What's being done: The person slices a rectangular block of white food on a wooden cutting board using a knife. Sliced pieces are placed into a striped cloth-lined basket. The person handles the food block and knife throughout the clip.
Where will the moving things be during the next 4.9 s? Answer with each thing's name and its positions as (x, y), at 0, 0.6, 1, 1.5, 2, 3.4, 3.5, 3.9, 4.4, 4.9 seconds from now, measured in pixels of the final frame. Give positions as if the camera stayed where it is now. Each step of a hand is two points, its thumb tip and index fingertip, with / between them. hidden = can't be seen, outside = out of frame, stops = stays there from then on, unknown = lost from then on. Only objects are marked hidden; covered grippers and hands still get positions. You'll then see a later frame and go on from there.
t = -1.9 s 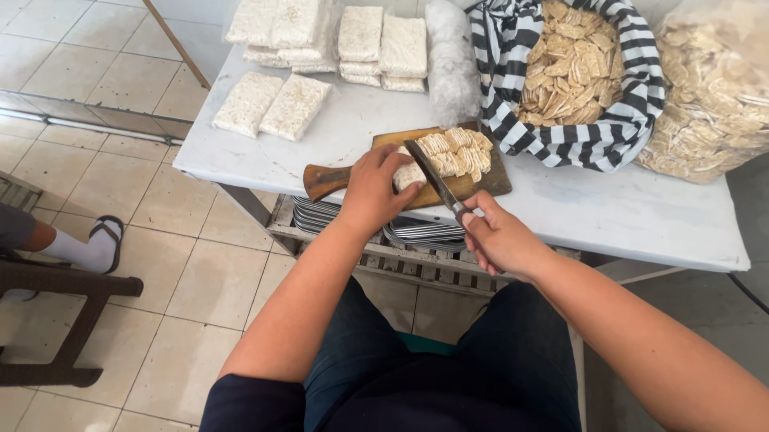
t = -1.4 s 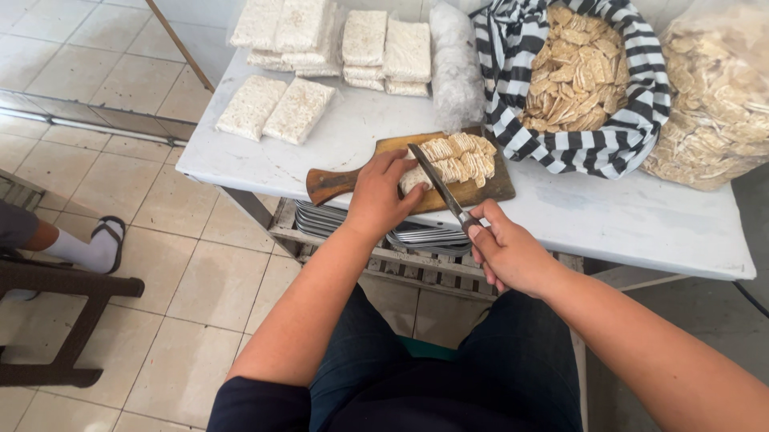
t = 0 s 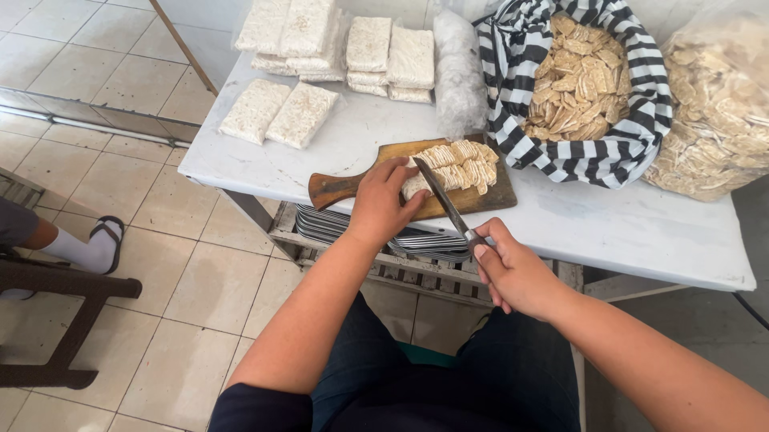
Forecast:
kitchen knife with dark handle: (457, 220) (452, 216) (475, 231) (447, 210) (469, 243) (475, 237) (468, 224) (452, 219) (444, 215) (461, 224)
right hand: (476, 251)/(472, 245) (472, 245)/(470, 244) (500, 269)/(498, 266) (465, 238)/(462, 233) (496, 277)/(495, 279) (502, 268)/(498, 267) (493, 257)/(490, 255) (474, 248)/(471, 245) (460, 236)/(458, 236) (486, 256)/(480, 252)

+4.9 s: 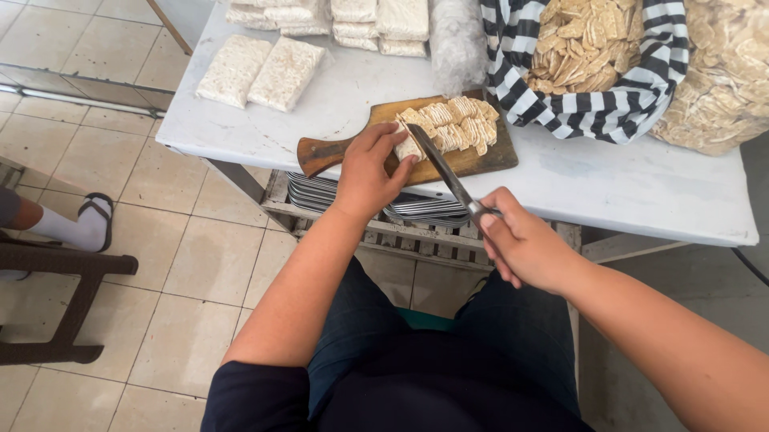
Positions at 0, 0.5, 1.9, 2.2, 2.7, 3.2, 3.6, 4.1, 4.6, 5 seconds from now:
kitchen knife with dark handle: (458, 190) (439, 173) (427, 166) (465, 211) (445, 183) (425, 164) (473, 210) (446, 185) (435, 180) (467, 202)
right hand: (485, 222)/(478, 218) (461, 197)/(455, 194) (443, 187)/(439, 187) (492, 236)/(490, 240) (469, 211)/(465, 211) (442, 186)/(439, 188) (499, 236)/(496, 241) (467, 212)/(461, 211) (456, 205)/(452, 205) (493, 235)/(491, 234)

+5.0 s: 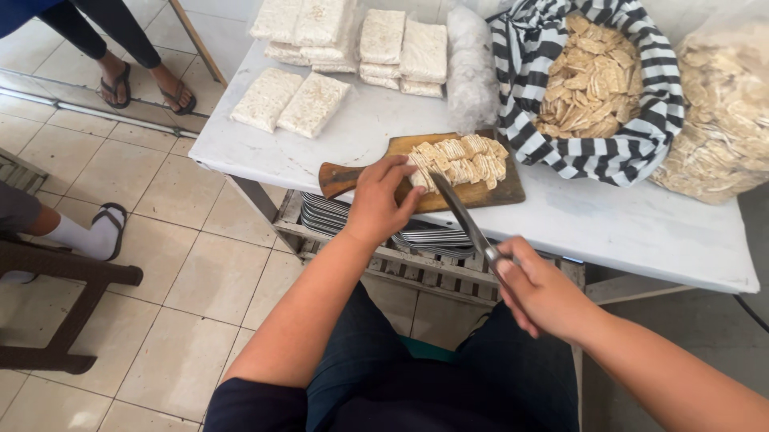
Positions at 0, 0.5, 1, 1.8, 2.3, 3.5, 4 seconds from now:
kitchen knife with dark handle: (473, 233) (446, 211) (466, 239) (445, 212) (460, 234) (447, 214) (441, 211)
right hand: (497, 265)/(495, 265) (463, 238)/(461, 237) (491, 267)/(488, 270) (464, 242)/(459, 238) (485, 262)/(480, 267) (467, 240)/(464, 236) (456, 228)/(449, 229)

